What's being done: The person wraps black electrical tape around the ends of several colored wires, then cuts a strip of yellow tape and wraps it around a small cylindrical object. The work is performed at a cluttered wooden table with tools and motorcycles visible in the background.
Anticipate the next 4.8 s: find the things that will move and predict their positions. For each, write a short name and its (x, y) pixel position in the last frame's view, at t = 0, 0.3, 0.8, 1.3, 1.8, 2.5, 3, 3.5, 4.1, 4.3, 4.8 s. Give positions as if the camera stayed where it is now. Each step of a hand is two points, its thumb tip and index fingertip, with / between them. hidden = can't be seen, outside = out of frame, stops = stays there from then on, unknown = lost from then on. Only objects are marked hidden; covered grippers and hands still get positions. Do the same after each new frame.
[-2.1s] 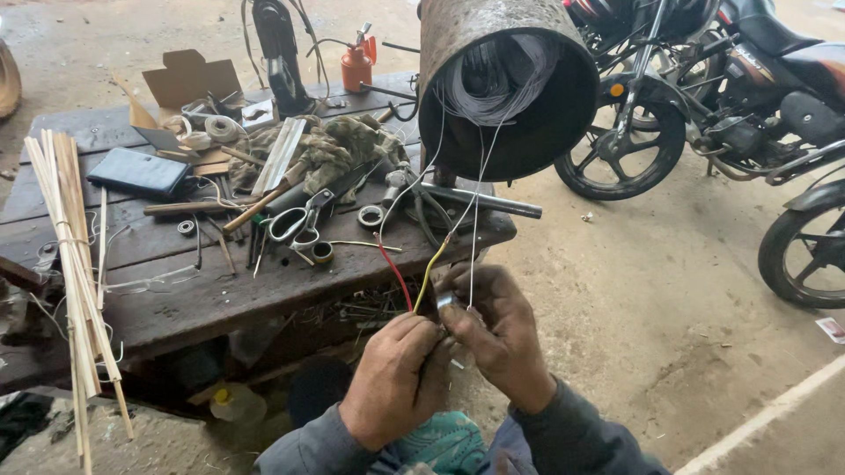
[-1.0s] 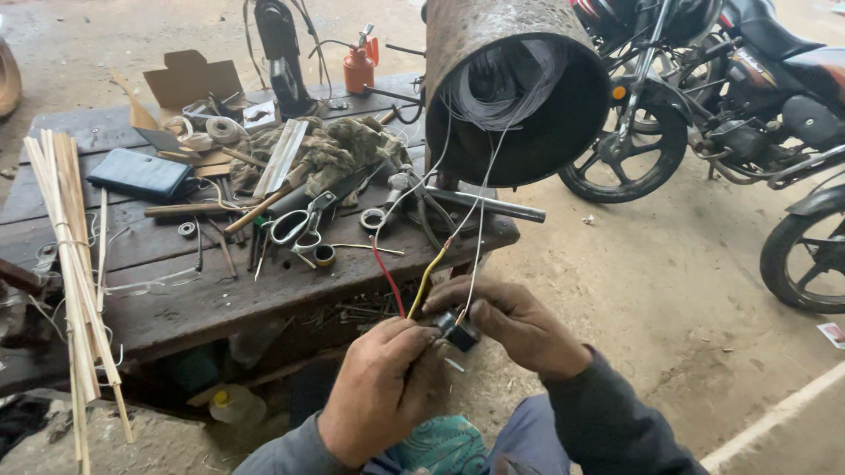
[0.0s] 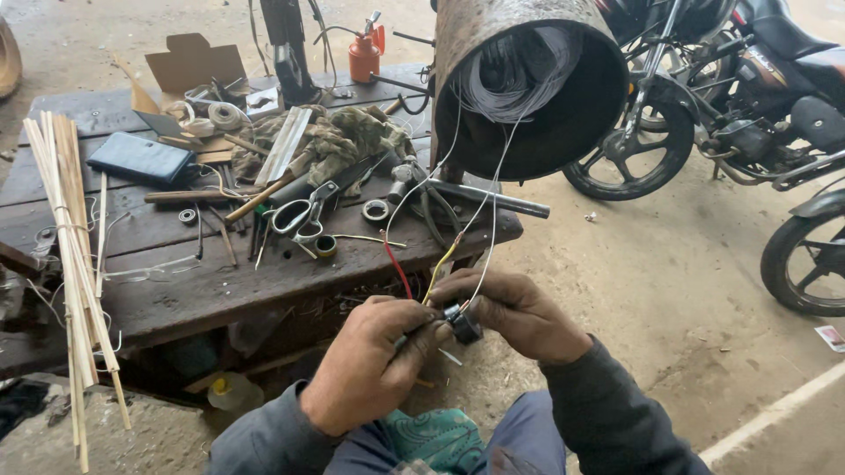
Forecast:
black electrical tape roll: (462, 325) (472, 351) (444, 296) (477, 339) (462, 334) (466, 335) (469, 336) (459, 332) (441, 296) (465, 314) (465, 318)
cable with red, yellow and blue wires: (425, 292) (378, 287) (397, 289) (399, 279) (409, 299) (402, 302) (390, 291) (411, 290) (400, 293) (408, 287) (390, 283)
left hand: (446, 333)/(441, 332) (421, 346)/(429, 311) (442, 347)/(440, 329) (429, 332)/(443, 291) (439, 352)/(438, 334) (445, 355)/(446, 336) (425, 348)/(435, 298) (442, 342)/(439, 326) (437, 343)/(445, 307) (445, 329)/(447, 306) (425, 323)/(434, 288)
right hand: (466, 309)/(440, 297) (466, 309)/(448, 317) (449, 297)/(445, 275) (479, 306)/(458, 314) (457, 307)/(432, 312) (452, 292)/(441, 268) (486, 310)/(457, 315) (467, 310)/(444, 307) (455, 305)/(452, 280) (450, 282)/(433, 281) (501, 290)/(465, 290)

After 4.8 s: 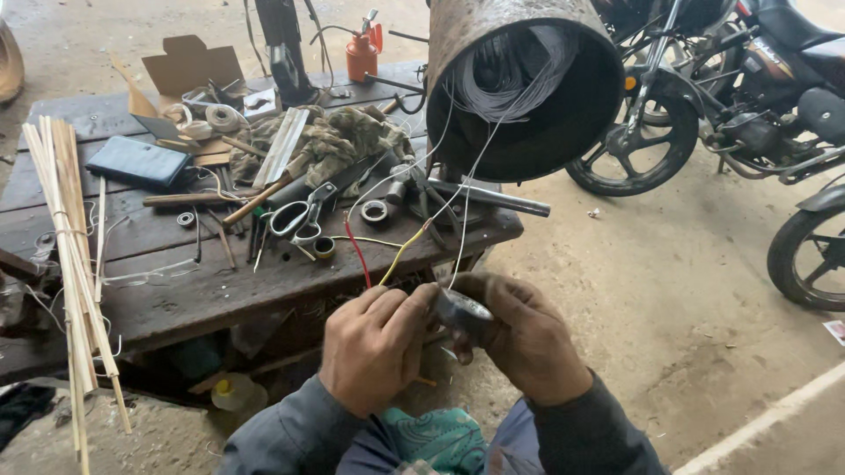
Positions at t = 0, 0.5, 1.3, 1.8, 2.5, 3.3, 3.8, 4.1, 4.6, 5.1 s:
black electrical tape roll: (462, 314) (462, 317) (447, 289) (428, 271) (477, 290) (433, 258) (444, 328) (431, 289) (442, 324) (427, 312)
cable with red, yellow and blue wires: (384, 278) (405, 280) (389, 279) (400, 268) (378, 278) (367, 288) (369, 288) (391, 281) (345, 302) (387, 299)
left hand: (420, 319)/(429, 284) (440, 325)/(440, 312) (429, 327)/(432, 294) (432, 317)/(420, 282) (465, 296)/(469, 254) (432, 322)/(403, 239) (440, 318)/(448, 307) (424, 299)/(445, 297) (429, 312)/(433, 281) (413, 315)/(441, 324)
right hand: (499, 285)/(462, 286) (468, 297)/(445, 292) (456, 297)/(456, 302) (463, 297)/(447, 264) (469, 267)/(470, 249) (452, 292)/(459, 270) (457, 295)/(444, 281) (453, 300)/(455, 274) (454, 311)/(439, 290) (452, 325)/(454, 298)

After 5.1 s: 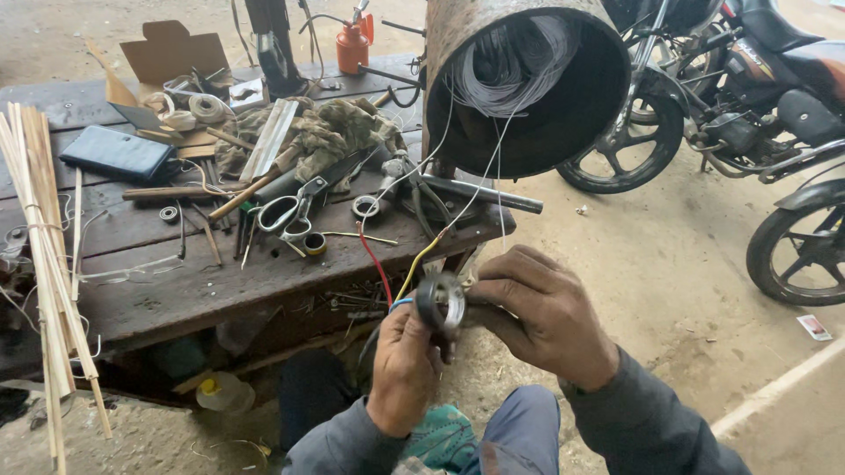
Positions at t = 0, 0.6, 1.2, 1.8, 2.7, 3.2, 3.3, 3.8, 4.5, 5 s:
black electrical tape roll: (440, 303) (454, 340) (436, 290) (419, 355) (431, 351) (444, 289) (447, 293) (420, 324) (441, 319) (462, 348)
cable with red, yellow and blue wires: (401, 292) (362, 305) (383, 309) (388, 308) (386, 305) (385, 305) (390, 304) (418, 281) (424, 276) (408, 276)
left hand: (426, 307)/(453, 316) (441, 328)/(445, 301) (429, 345)/(418, 280) (419, 343)/(439, 338) (426, 336)/(444, 335) (443, 352)/(425, 271) (450, 372)/(433, 288) (423, 355)/(409, 329) (431, 332)/(434, 303) (434, 324)/(443, 307)
right hand: (468, 316)/(471, 289) (468, 326)/(452, 306) (454, 321)/(461, 299) (454, 330)/(441, 317) (457, 322)/(441, 309) (435, 307)/(461, 307) (438, 312)/(460, 307) (453, 321)/(454, 302) (453, 319)/(434, 287) (465, 324)/(449, 319)

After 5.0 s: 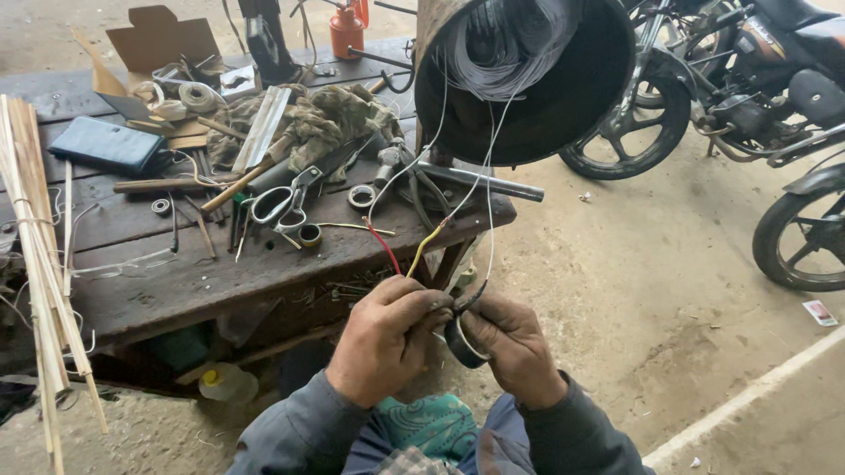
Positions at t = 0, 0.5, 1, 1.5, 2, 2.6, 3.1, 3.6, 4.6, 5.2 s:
black electrical tape roll: (466, 342) (516, 397) (488, 375) (474, 366) (484, 292) (468, 265) (475, 274) (484, 288) (480, 278) (468, 273)
cable with red, yellow and blue wires: (411, 269) (418, 279) (423, 278) (426, 279) (440, 260) (435, 270) (436, 256) (431, 260) (424, 252) (424, 261)
left hand: (437, 317)/(446, 300) (434, 325)/(437, 303) (447, 312)/(456, 292) (449, 348)/(447, 330) (436, 250)/(447, 222) (430, 231)/(435, 213) (449, 257)/(450, 249) (446, 285)/(465, 252) (439, 268)/(439, 256) (447, 282)/(441, 274)
right hand: (469, 317)/(452, 312) (508, 377)/(492, 370) (495, 362)/(483, 343) (479, 345)/(469, 329) (490, 280)/(476, 264) (463, 251)/(448, 239) (474, 260)/(462, 241) (489, 279)/(479, 206) (466, 255)/(455, 255) (437, 237)/(459, 219)

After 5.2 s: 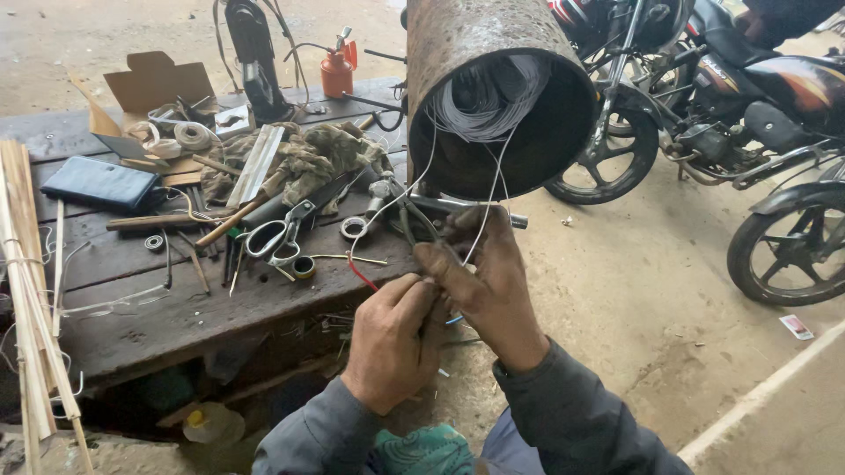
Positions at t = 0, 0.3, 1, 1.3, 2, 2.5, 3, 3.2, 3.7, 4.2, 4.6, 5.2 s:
black electrical tape roll: (461, 295) (455, 292) (455, 297) (455, 299) (442, 285) (410, 288) (444, 291) (427, 293) (445, 282) (428, 288) (453, 280) (421, 249)
cable with red, yellow and blue wires: (420, 285) (414, 285) (406, 285) (402, 283) (396, 286) (382, 291) (393, 278) (386, 283) (404, 289) (378, 285) (404, 280) (387, 282)
left hand: (443, 303)/(437, 296) (428, 293)/(424, 294) (432, 300)/(426, 291) (418, 295)/(417, 289) (414, 294)/(421, 298) (394, 309)/(407, 280) (406, 287)/(407, 290) (389, 289)/(402, 246) (424, 299)/(428, 294) (399, 297)/(410, 259) (433, 293)/(432, 286) (430, 291)/(416, 291)
right hand: (431, 262)/(451, 244) (450, 274)/(432, 262) (429, 268)/(428, 241) (451, 278)/(434, 271) (441, 265)/(418, 260) (440, 295)/(423, 262) (434, 269)/(420, 266) (447, 267)/(422, 263) (454, 259)/(427, 257) (474, 285)/(441, 271) (450, 255)/(430, 250) (439, 268)/(431, 240)

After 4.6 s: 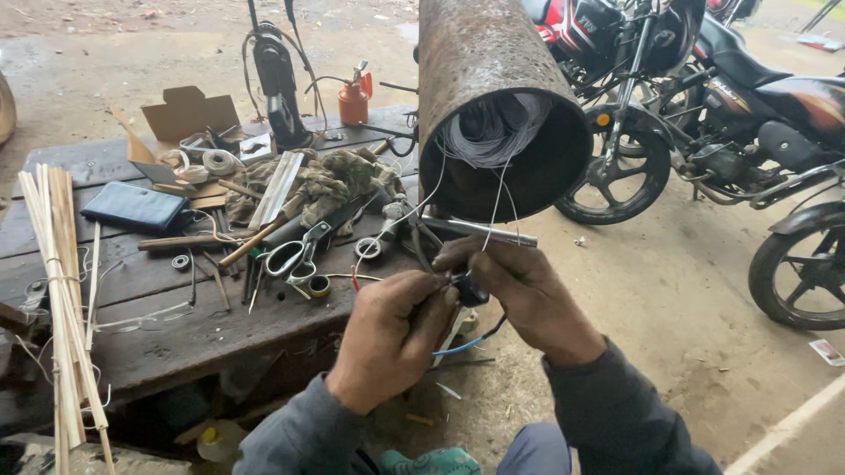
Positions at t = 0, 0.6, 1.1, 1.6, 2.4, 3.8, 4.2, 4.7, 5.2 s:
black electrical tape roll: (469, 289) (438, 260) (480, 301) (468, 275) (443, 258) (455, 229) (480, 272) (453, 262) (467, 274)
cable with red, yellow and blue wires: (422, 288) (407, 291) (416, 281) (433, 290) (410, 287) (399, 321) (376, 297) (395, 294) (378, 295)
left hand: (450, 299)/(449, 293) (447, 299)/(434, 299) (438, 287)/(440, 264) (456, 296)/(457, 290) (443, 289)/(444, 274) (471, 280)/(430, 218) (472, 268)/(467, 236) (447, 261)/(471, 276) (456, 274)/(452, 233)
right hand: (466, 266)/(447, 260) (455, 276)/(447, 251) (481, 263)/(466, 253) (461, 249)/(439, 250) (468, 275)/(455, 253) (466, 240)/(479, 232) (487, 254)/(471, 248) (485, 267)/(471, 244) (468, 252)/(467, 238)

